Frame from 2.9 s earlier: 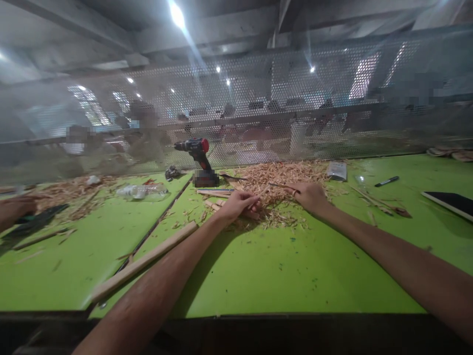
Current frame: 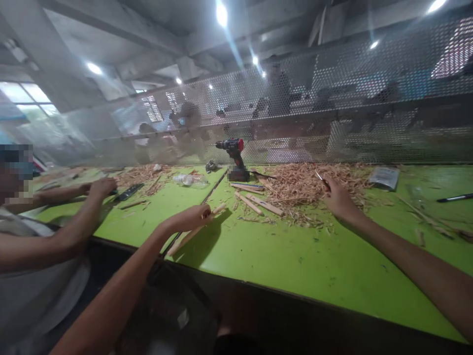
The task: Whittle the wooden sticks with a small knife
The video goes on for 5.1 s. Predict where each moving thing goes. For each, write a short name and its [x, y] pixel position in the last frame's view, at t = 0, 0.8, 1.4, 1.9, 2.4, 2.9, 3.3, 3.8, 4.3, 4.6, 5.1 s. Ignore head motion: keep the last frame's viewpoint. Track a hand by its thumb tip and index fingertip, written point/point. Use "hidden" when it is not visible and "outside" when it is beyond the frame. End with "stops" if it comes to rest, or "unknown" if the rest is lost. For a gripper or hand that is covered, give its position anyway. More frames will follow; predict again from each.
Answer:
small carving knife: [323, 181] [330, 179] [323, 185] [317, 188] [310, 192] [310, 192] [330, 185] [309, 189] [300, 195] [301, 194] [304, 192]
short flat wooden stick: [265, 205] [265, 205] [270, 195] [274, 185] [307, 193] [302, 195] [306, 198] [293, 198] [294, 193] stops
long thick wooden stick: [195, 230] hidden hidden hidden [200, 221] stops
left hand: [214, 218]/[207, 220] [243, 204]/[253, 203] unknown
right hand: [322, 196]/[317, 180] [317, 187]/[321, 176] [321, 188]/[317, 186] [325, 182]/[326, 189] [314, 195]/[313, 198] [318, 196]/[314, 198] [332, 186]/[330, 187] [314, 191]/[307, 189] [305, 197]/[302, 197] [308, 196]/[303, 193] [310, 195]/[305, 190]

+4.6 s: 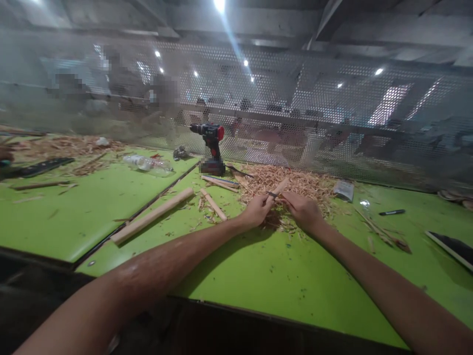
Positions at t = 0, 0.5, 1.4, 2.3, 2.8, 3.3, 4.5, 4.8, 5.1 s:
small carving knife: [277, 196] [279, 195] [280, 195] [276, 196] [279, 197] [289, 192] [279, 198] [283, 197] [325, 188]
right hand: [284, 199]/[279, 196] [285, 198]/[281, 193] [282, 199]/[276, 196] [279, 200]/[274, 197] [281, 200]/[276, 197] [294, 194]/[290, 191] [283, 201]/[278, 198] [286, 199]/[282, 197] [316, 186]/[312, 187]

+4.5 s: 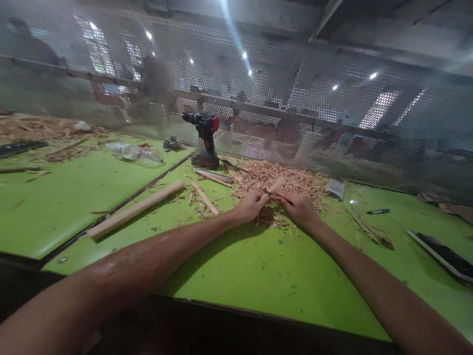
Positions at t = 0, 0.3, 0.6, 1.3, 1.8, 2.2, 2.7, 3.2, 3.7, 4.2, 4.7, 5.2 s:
small carving knife: [273, 194] [277, 193] [319, 186] [273, 195] [276, 196] [294, 187] [280, 191] [273, 196] [272, 197] [300, 186] [286, 187] [273, 192]
right hand: [277, 197]/[272, 195] [281, 196]/[277, 194] [310, 184]/[306, 185] [276, 198]/[270, 195] [278, 198]/[273, 194] [297, 189]/[292, 187] [282, 193]/[276, 190] [276, 198]/[270, 195] [277, 198]/[271, 195] [301, 186]/[298, 186] [288, 189]/[282, 187] [278, 195]/[272, 191]

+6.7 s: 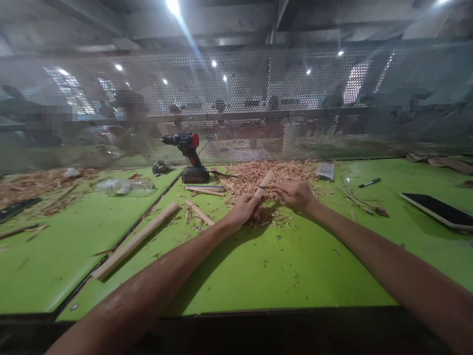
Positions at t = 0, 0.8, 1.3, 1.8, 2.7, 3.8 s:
small carving knife: [270, 188] [263, 192] [264, 193] [273, 186] [270, 185] [315, 166]
right hand: [273, 189]/[270, 187] [266, 193]/[259, 191] [267, 194]/[262, 192] [274, 189]/[270, 187] [272, 188]/[268, 185] [309, 162]/[307, 165]

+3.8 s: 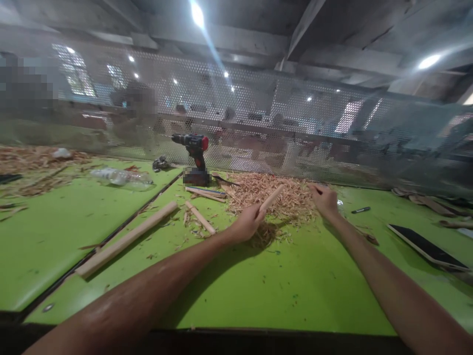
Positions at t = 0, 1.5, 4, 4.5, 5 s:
small carving knife: [315, 187] [281, 191] [277, 196] [264, 205] [294, 195]
right hand: [310, 183]/[306, 185] [284, 195]/[280, 193] [276, 199]/[270, 197] [269, 207]/[265, 205] [290, 194]/[287, 194]

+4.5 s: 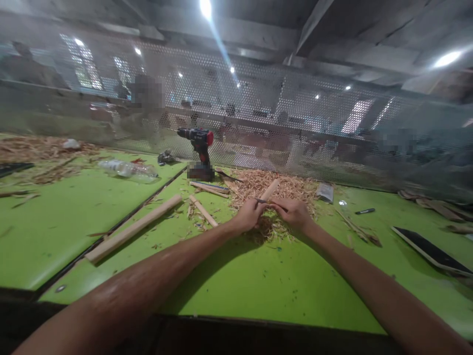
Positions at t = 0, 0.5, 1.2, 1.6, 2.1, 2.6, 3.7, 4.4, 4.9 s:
small carving knife: [266, 202] [297, 193] [270, 199] [275, 199] [277, 197] [278, 197] [265, 201] [274, 199] [278, 197]
right hand: [271, 204]/[267, 201] [293, 192]/[290, 192] [272, 203]/[267, 200] [278, 201]/[273, 198] [279, 200]/[276, 197] [281, 200]/[278, 198] [269, 204]/[263, 202] [278, 200]/[273, 198] [281, 199]/[279, 198]

